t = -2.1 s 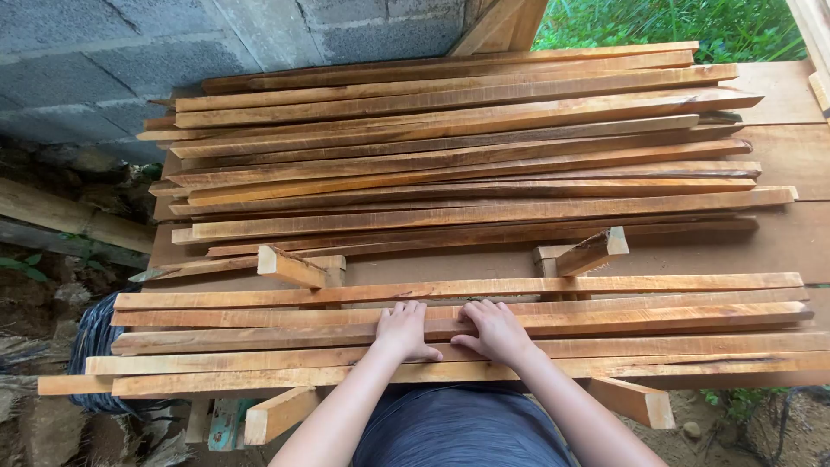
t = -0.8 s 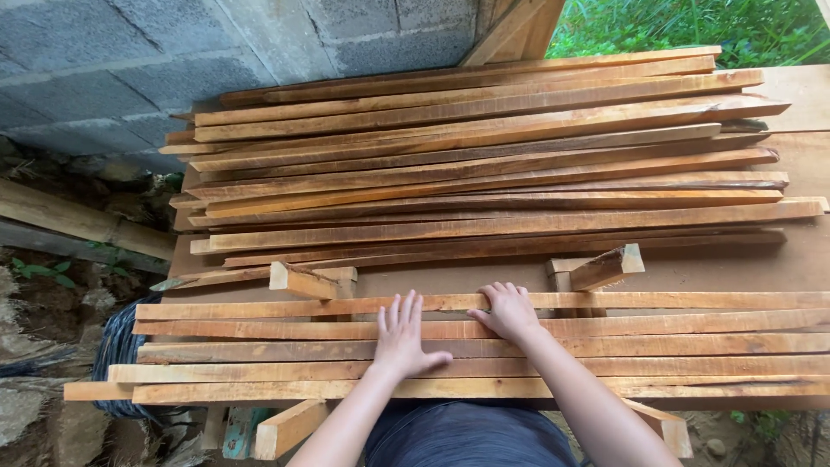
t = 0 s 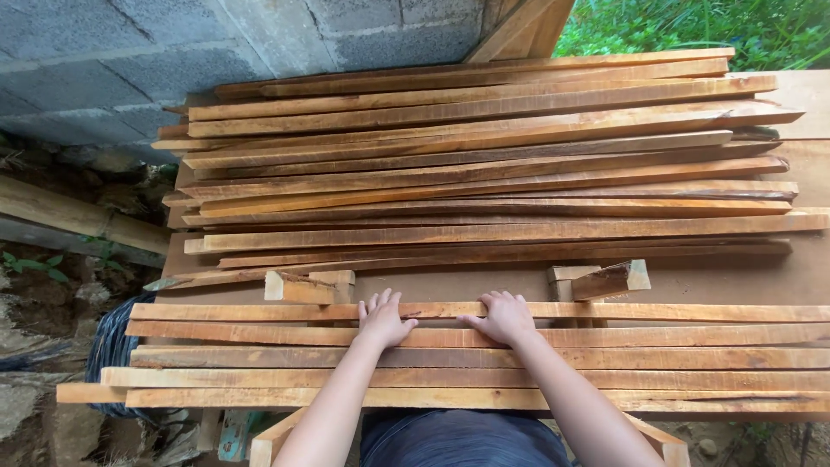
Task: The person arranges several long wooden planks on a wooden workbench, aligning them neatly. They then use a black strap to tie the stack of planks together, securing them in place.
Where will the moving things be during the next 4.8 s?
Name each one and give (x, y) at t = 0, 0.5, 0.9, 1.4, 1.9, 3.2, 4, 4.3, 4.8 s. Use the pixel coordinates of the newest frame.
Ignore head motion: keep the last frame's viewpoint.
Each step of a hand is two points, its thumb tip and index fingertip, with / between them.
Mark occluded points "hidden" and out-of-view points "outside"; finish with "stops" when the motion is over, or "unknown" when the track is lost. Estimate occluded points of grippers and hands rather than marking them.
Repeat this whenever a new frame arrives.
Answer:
long orange wooden plank: (477, 310) (466, 309) (461, 320) (463, 336) (459, 332) (463, 337) (464, 339) (460, 333) (452, 337)
left hand: (415, 323)/(396, 293) (430, 334)/(413, 323) (440, 343)/(435, 333) (437, 345)/(417, 331) (438, 361)/(414, 333) (434, 356)/(413, 327) (433, 365)/(416, 333) (432, 365)/(416, 329) (440, 369)/(414, 323)
right hand: (459, 319)/(482, 303) (453, 312)/(480, 310) (462, 328)/(490, 321) (467, 345)/(485, 326) (469, 342)/(487, 321) (456, 348)/(465, 327) (450, 346)/(463, 336) (451, 343)/(456, 331) (442, 337)/(457, 333)

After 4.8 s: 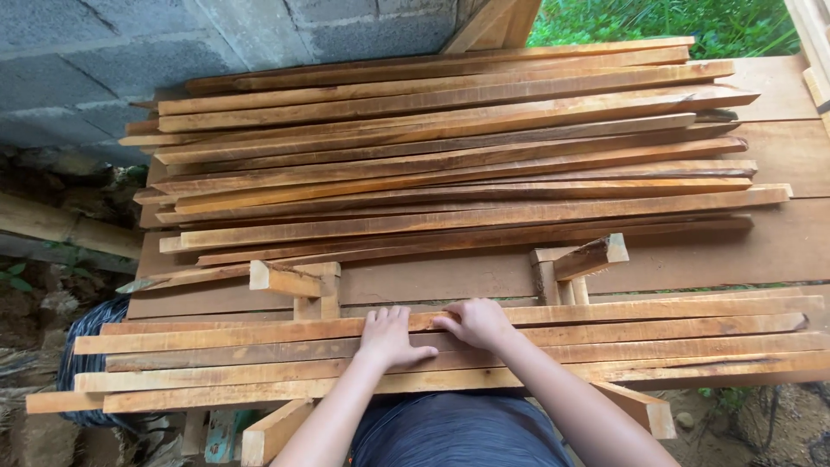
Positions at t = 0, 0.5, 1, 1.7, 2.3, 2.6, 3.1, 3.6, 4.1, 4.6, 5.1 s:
long orange wooden plank: (444, 320) (437, 321) (429, 320) (446, 317) (446, 317) (446, 317) (446, 317) (444, 319) (446, 291) (436, 277) (436, 277)
long gray-brown wooden plank: (449, 342) (449, 342) (449, 342) (449, 342) (449, 342) (449, 342) (449, 342) (452, 339) (456, 310) (441, 297) (441, 297)
long tan plank with a pale end: (444, 362) (444, 362) (444, 362) (444, 362) (444, 362) (444, 362) (444, 362) (449, 358) (453, 328) (439, 315) (439, 315)
long pale yellow wooden plank: (456, 379) (456, 379) (456, 379) (456, 379) (456, 379) (456, 379) (458, 375) (460, 378) (463, 345) (451, 335) (451, 335)
left hand: (432, 353)/(405, 309) (439, 348)/(403, 307) (439, 348)/(401, 309) (421, 394)/(417, 322) (418, 396)/(416, 325) (419, 394)/(407, 362) (357, 374)/(372, 375) (354, 361)/(367, 357) (357, 332)/(369, 330) (388, 340)/(385, 352) (417, 354)/(416, 291)
right hand: (433, 321)/(448, 317) (423, 325)/(456, 318) (420, 324)/(457, 319) (469, 395)/(470, 322) (456, 384)/(471, 326) (528, 389)/(526, 383) (555, 364)/(534, 369) (549, 353)/(534, 350) (546, 321)/(531, 321) (519, 331)/(507, 342) (462, 353)/(471, 280)

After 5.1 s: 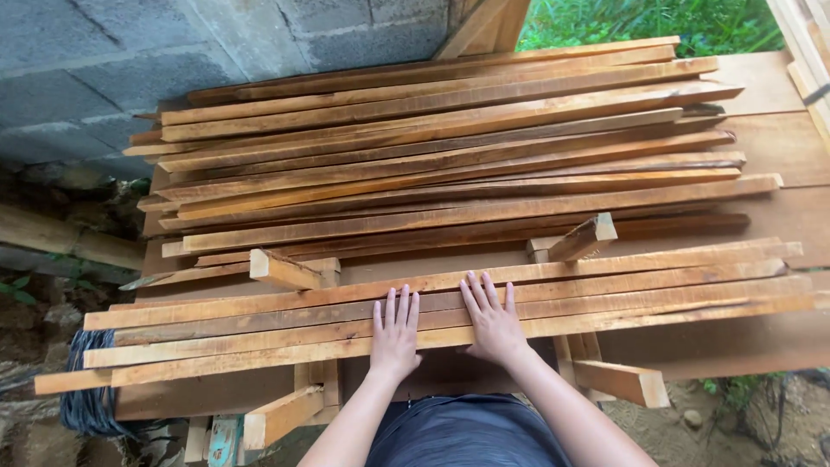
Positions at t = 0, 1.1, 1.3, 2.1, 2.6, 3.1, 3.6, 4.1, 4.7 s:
long gray-brown wooden plank: (444, 301) (444, 301) (444, 301) (444, 301) (444, 301) (444, 301) (444, 301) (444, 301) (464, 303)
long tan plank with a pale end: (441, 319) (441, 319) (441, 319) (441, 319) (441, 319) (441, 319) (441, 319) (464, 319) (499, 312)
long pale yellow wooden plank: (451, 337) (451, 337) (451, 337) (451, 337) (451, 337) (534, 331) (481, 332) stops
left hand: (417, 355)/(414, 292) (474, 334)/(426, 287) (534, 327)/(488, 282) (546, 322)/(492, 281) (631, 295)/(572, 270) (670, 283)/(611, 256) (658, 296)/(615, 257) (652, 274)/(607, 246) (650, 251)/(610, 247)
right hand: (461, 351)/(467, 279) (568, 321)/(582, 286) (637, 308)/(648, 264) (651, 319)/(665, 271) outside (793, 312)/(791, 299) (777, 296)/(773, 293) (699, 298)/(708, 291) (714, 283)/(717, 273)

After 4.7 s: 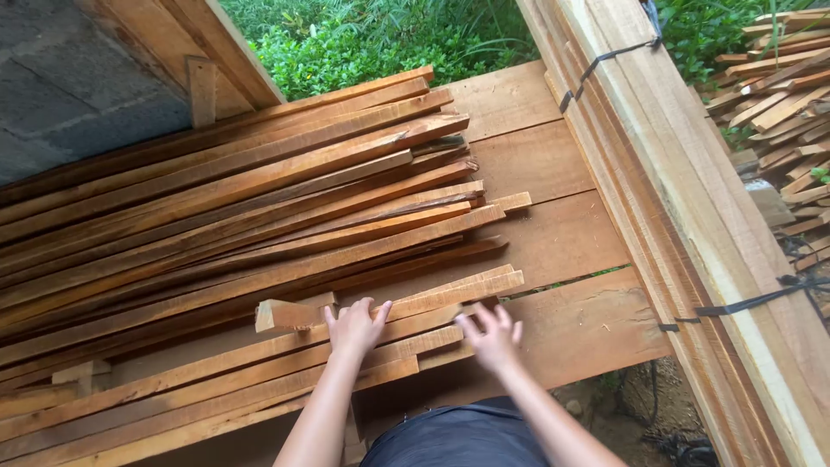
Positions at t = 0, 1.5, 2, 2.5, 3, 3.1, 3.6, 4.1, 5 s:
long orange wooden plank: (240, 355) (217, 374) (234, 365) (230, 367) (217, 365) stops
long gray-brown wooden plank: (231, 381) (209, 387) stops
left hand: (388, 304)/(367, 300) (383, 297)/(375, 300) (410, 300)/(398, 302) (392, 300)/(388, 306) (393, 311)/(380, 303) (406, 322)/(380, 292) (402, 379)/(406, 312) stops
right hand: (461, 322)/(476, 307) (444, 300)/(444, 297) (488, 272)/(471, 290) (476, 284)/(463, 298) (481, 281)/(483, 299) (489, 278)/(477, 292) (439, 376)/(436, 366) (415, 368)/(410, 362) (421, 368)/(414, 360)

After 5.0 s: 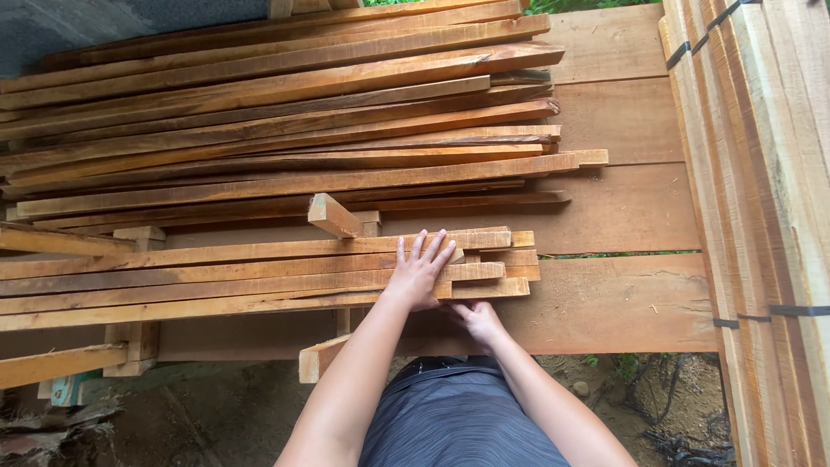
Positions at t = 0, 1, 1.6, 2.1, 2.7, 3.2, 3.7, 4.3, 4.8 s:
long orange wooden plank: (253, 252) (253, 252) (253, 252) (253, 252) (253, 252) (253, 252) (253, 252) (270, 254) (270, 257)
left hand: (435, 308)/(453, 242) (437, 308)/(454, 242) (445, 307)/(454, 240) (442, 312)/(452, 245) (449, 309)/(452, 243) (450, 310)/(449, 241) (456, 311)/(452, 240) (469, 251)/(453, 235) (471, 255)/(449, 236)
right hand: (453, 303)/(447, 296) (513, 298)/(507, 290) (527, 302)/(521, 274) (524, 260)/(533, 255) (522, 261)/(532, 255) (520, 243)/(517, 235) (513, 234)/(507, 241) (497, 253)/(492, 225) (511, 247)/(516, 238)

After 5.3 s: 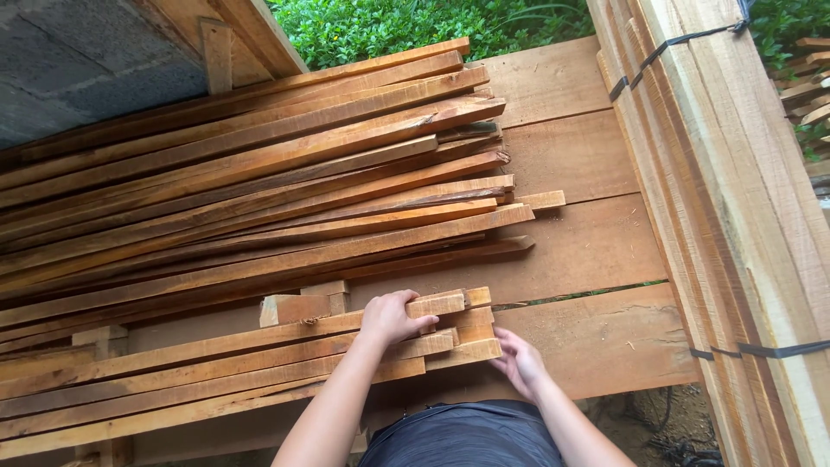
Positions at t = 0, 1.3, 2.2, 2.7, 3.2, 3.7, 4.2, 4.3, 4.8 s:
right hand: (502, 336)/(488, 329) (511, 362)/(506, 345) (497, 291)/(483, 303) (501, 280)/(482, 294) (494, 280)/(491, 296) (517, 280)/(482, 299) (498, 281)/(480, 297) (506, 281)/(480, 303) (504, 262)/(477, 277)

